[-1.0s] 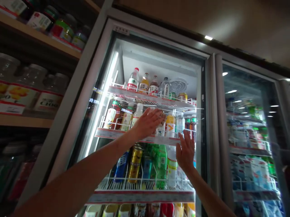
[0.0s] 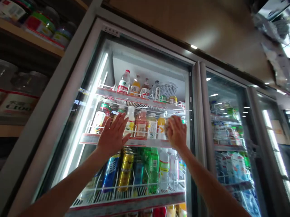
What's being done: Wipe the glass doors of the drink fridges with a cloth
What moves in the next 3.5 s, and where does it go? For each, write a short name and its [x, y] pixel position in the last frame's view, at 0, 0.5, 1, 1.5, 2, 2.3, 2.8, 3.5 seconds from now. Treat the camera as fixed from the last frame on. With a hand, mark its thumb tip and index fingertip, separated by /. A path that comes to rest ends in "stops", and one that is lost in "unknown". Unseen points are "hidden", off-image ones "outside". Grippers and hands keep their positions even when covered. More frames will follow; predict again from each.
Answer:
small pale cloth: [172, 127] [176, 124] [184, 118] [177, 131] [164, 137] [170, 137] [158, 139] [180, 150]
left hand: [130, 133]/[130, 117] [131, 134]/[130, 118] [131, 134]/[127, 117] [131, 134]/[128, 117] [130, 134]/[128, 118] [131, 138]/[127, 121] [130, 140]/[127, 123] [129, 145]/[127, 129]
right hand: [170, 128]/[168, 119] [166, 127]/[165, 118] [177, 118]/[177, 109] [171, 135]/[172, 125] [166, 142]/[166, 131] [166, 142]/[167, 131] [157, 147]/[157, 135] [173, 155]/[177, 144]

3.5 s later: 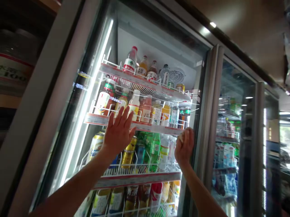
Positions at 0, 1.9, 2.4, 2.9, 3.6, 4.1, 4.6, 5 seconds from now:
small pale cloth: [184, 136] [181, 148] [175, 152] [159, 157] [180, 157] [177, 161] [181, 166] [184, 170]
left hand: [136, 128]/[135, 111] [135, 142]/[135, 126] [134, 145]/[135, 129] [134, 153]/[133, 137] [133, 158]/[132, 142] [134, 160]/[133, 144] [133, 162]/[133, 147] [133, 174]/[133, 158]
right hand: [177, 141]/[183, 130] [172, 153]/[176, 143] [168, 160]/[173, 149] [157, 167]/[155, 155] [170, 164]/[176, 153] [169, 170]/[173, 158] unknown

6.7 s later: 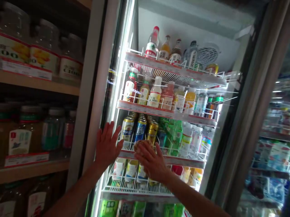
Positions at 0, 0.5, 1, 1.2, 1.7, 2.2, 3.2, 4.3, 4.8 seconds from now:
small pale cloth: [143, 148] [158, 116] [163, 111] [170, 99] [197, 91] [221, 82] [184, 89] [207, 82] [193, 90]
left hand: [122, 139]/[120, 128] [121, 140]/[120, 128] [135, 107]/[131, 92] [135, 107]/[131, 93] [134, 107]/[131, 92] [141, 79]/[135, 64] [142, 80]/[133, 66] stops
right hand: [146, 155]/[140, 144] [151, 135]/[146, 123] [156, 123]/[156, 109] [163, 112]/[162, 99] [185, 97]/[188, 84] [213, 88]/[220, 76] [183, 98]/[181, 85] [201, 88]/[200, 78] [194, 95]/[192, 84]

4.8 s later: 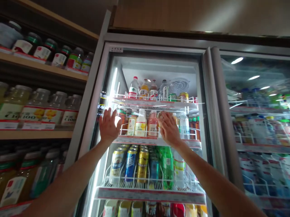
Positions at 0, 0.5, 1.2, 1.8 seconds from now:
small pale cloth: [164, 119] [152, 120] [166, 112] [165, 121]
right hand: [166, 124]/[162, 115] [155, 128]/[150, 120] [161, 120]/[161, 108] [165, 127]/[163, 117]

